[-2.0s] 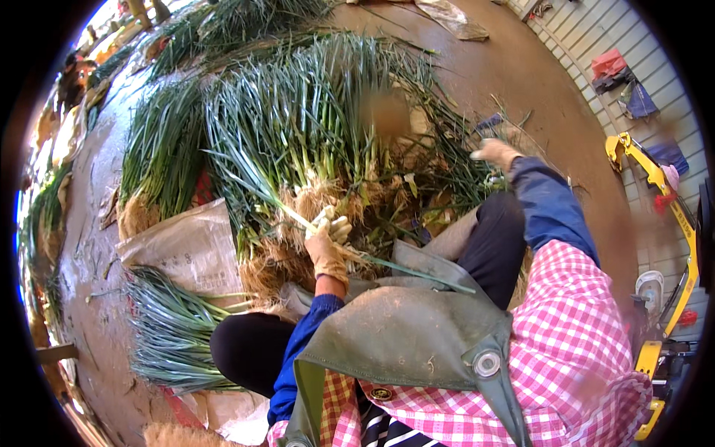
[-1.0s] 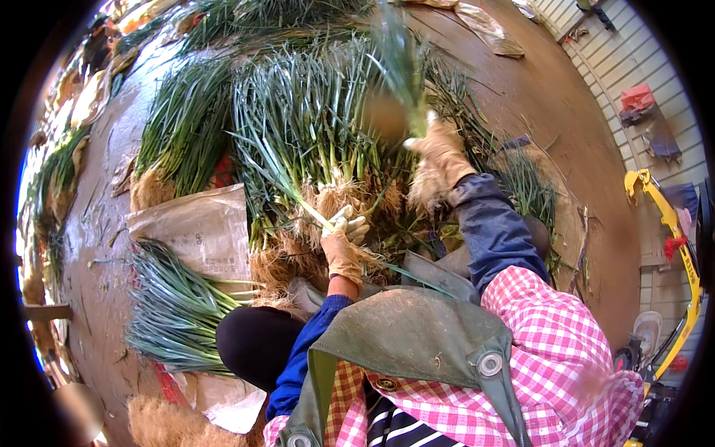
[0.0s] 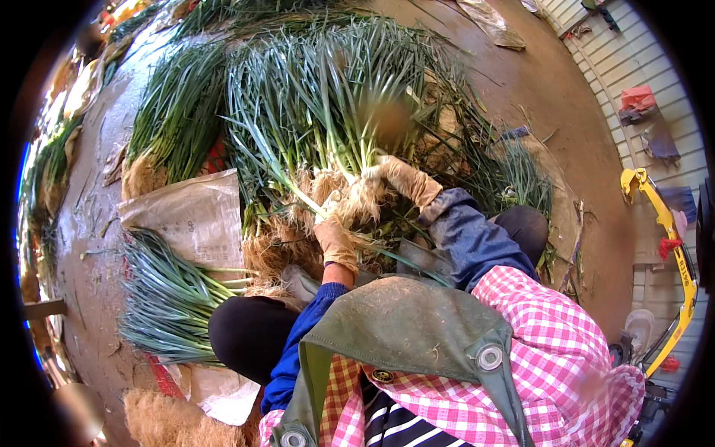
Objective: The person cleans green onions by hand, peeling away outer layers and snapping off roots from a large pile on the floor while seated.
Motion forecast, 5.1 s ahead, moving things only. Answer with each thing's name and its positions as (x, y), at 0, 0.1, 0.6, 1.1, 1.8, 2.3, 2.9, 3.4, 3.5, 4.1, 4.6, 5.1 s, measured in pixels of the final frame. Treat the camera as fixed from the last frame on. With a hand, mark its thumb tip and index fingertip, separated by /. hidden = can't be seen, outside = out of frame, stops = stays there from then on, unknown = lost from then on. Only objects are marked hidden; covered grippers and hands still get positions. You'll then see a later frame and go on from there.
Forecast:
bunch of green onions: (284, 178) (286, 173) (295, 177) (300, 170) (282, 171) (279, 182) (299, 178) (307, 174) (303, 179) (301, 173) (321, 170) (325, 179)
clump of unpeeled green onions: (352, 140) (358, 145) (370, 153) (411, 159) (366, 143) (356, 132) hidden hidden hidden hidden hidden hidden
thin green onion: hidden hidden hidden hidden hidden hidden hidden (330, 138) (323, 142) (509, 98) hidden hidden
left hand: (331, 208)/(334, 203) (337, 198)/(347, 195) (344, 202)/(348, 199) (358, 204)/(357, 204) (346, 197)/(348, 198) (331, 200)/(337, 193) (339, 201)/(347, 196) (347, 200)/(345, 199) (348, 200)/(346, 205) (333, 200)/(341, 199) (343, 203)/(364, 200) (360, 214)/(373, 212)
right hand: (365, 165)/(363, 167) (358, 192)/(357, 188) (358, 189)/(355, 188) (367, 190)/(359, 191) (354, 181)/(354, 190) (372, 162)/(378, 166) (322, 158)/(321, 167) (334, 172)/(338, 178) (337, 181)/(333, 182) (513, 134)/(508, 139) (350, 155)/(348, 170) (333, 172)/(328, 179)

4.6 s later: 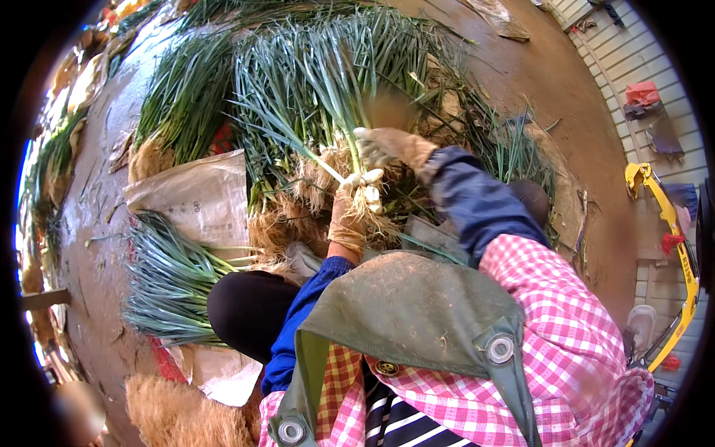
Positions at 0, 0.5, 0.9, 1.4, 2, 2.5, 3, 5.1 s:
bunch of green onions: (333, 143) (337, 151) (327, 147) (343, 140) (361, 149) (326, 140) (311, 160) (315, 154)
single green onion with roots: hidden hidden hidden hidden (497, 197) (546, 105) (347, 135) hidden
left hand: (354, 174)/(374, 172) (370, 187)/(383, 186) (358, 186)/(368, 185) (376, 183)/(383, 182) (376, 199)/(380, 197) (362, 190)/(368, 184) (352, 198)/(361, 189) (352, 181)/(362, 176)
right hand: (361, 131)/(359, 147) (345, 145)/(340, 152) (388, 92)/(370, 107) (520, 80)/(498, 70) (487, 211)/(494, 216) (543, 116)/(520, 112) (350, 184)/(349, 177) (433, 122)/(424, 129)

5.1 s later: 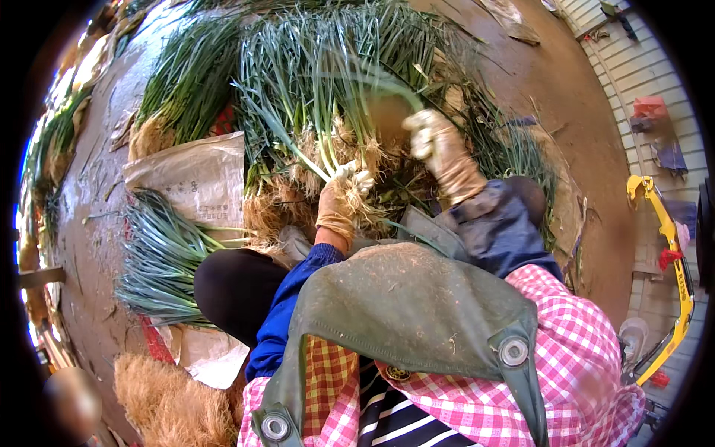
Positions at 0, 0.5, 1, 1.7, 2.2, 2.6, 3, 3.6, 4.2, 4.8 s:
bunch of green onions: (309, 140) (323, 140) (301, 145) (318, 140) (316, 145) (334, 133) (322, 144) (322, 134) (298, 137) (312, 137)
unpeeled green onion: hidden hidden hidden hidden hidden hidden hidden hidden (345, 79) (353, 106)
left hand: (344, 168)/(355, 164) (355, 164)/(366, 160) (340, 168)/(346, 163) (346, 169)/(358, 165) (343, 169)/(349, 170) (358, 169)/(367, 165) (356, 173)/(364, 170) (348, 160)/(357, 151) (353, 164)/(358, 158) (348, 169)/(350, 159)
right hand: (429, 112)/(418, 119) (413, 150)/(413, 151) (372, 194)/(375, 194) (347, 144)/(340, 154) (346, 166)/(346, 173) (364, 131)/(357, 138) (341, 138)/(346, 128) (505, 113)/(491, 115) (380, 92)/(385, 94) (382, 114)/(373, 121)

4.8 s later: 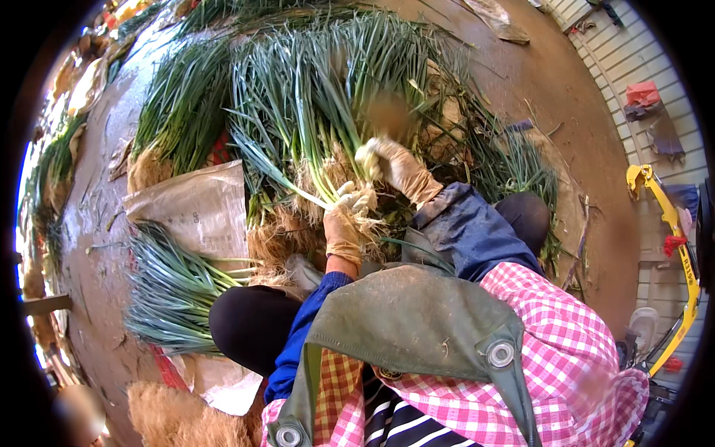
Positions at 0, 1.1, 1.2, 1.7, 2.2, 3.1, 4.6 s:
bunch of green onions: (309, 165) (315, 159) (329, 151) (319, 158) stops
unpeeled green onion: (349, 132) (353, 136) (369, 110) hidden hidden hidden hidden
left hand: (348, 197)/(350, 185) (346, 194)/(353, 192) (347, 191)/(356, 189) (349, 195)/(358, 192) (351, 190)/(360, 185) (330, 190)/(349, 189) (350, 201)/(358, 198)
right hand: (379, 138)/(370, 146) (360, 172)/(361, 168) (381, 158)/(384, 158) (337, 142)/(328, 152) (363, 160)/(357, 161) (359, 213)/(360, 213) (352, 167)/(355, 170)

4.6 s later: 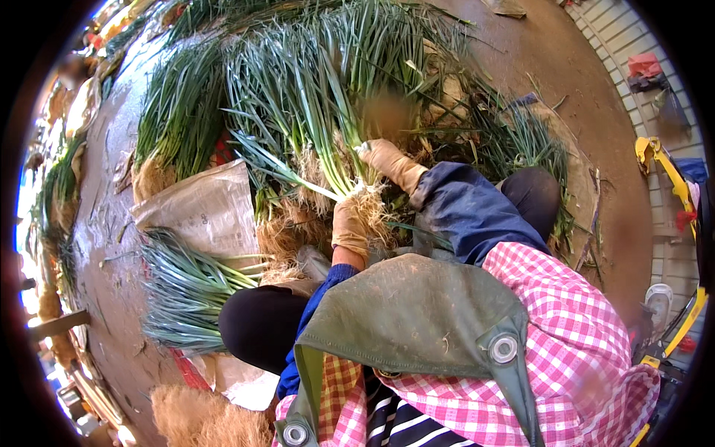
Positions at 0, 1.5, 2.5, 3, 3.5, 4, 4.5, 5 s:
left hand: (358, 187)/(366, 183) (363, 187)/(368, 185) (379, 184)/(389, 181) (370, 184)/(375, 186) (363, 178)/(372, 178) (362, 181)/(371, 179) (353, 185)/(360, 186) (352, 181)/(360, 182)
right hand: (357, 152)/(360, 155) (495, 129)/(500, 133) (349, 135)/(345, 143) (360, 124)/(369, 129) (369, 129)/(363, 132) (387, 137)/(380, 152) (349, 171)/(353, 184) (361, 211)/(370, 212)

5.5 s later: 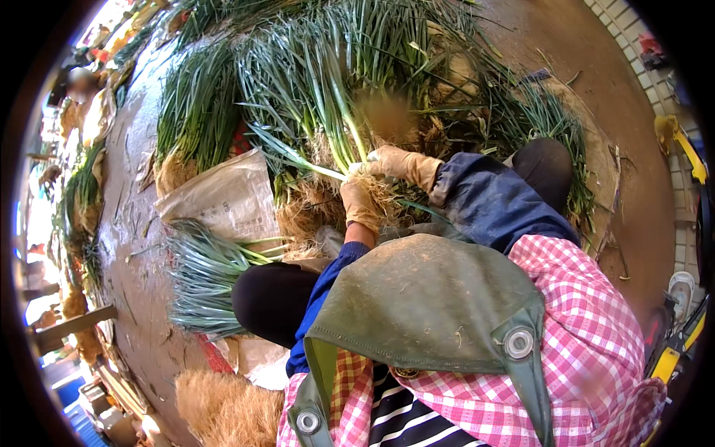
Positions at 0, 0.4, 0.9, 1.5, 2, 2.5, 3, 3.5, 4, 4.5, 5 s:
bunch of green onions: (337, 134) (352, 132) (339, 128) (352, 135) (369, 130) (312, 115) (137, 275) (120, 282) (240, 294) (251, 294) (251, 294)
left hand: (358, 167)/(369, 165) (378, 159)/(387, 161) (366, 151)/(376, 153) (384, 164)/(388, 165) (401, 173)/(408, 176) (329, 213)/(321, 217) (173, 304)/(174, 289) (167, 281)/(168, 278) (270, 303)/(272, 304) (284, 289)/(285, 286) (338, 322)/(336, 326)
right hand: (360, 167)/(370, 174) (387, 181)/(391, 177) (402, 204)/(402, 205) (369, 152)/(371, 168) (375, 145)/(362, 152) (373, 2)/(326, 13) (186, 184)/(174, 192) (278, 154)/(263, 155) (402, 142)/(402, 157) (408, 153)/(411, 166) (409, 170)/(414, 181)

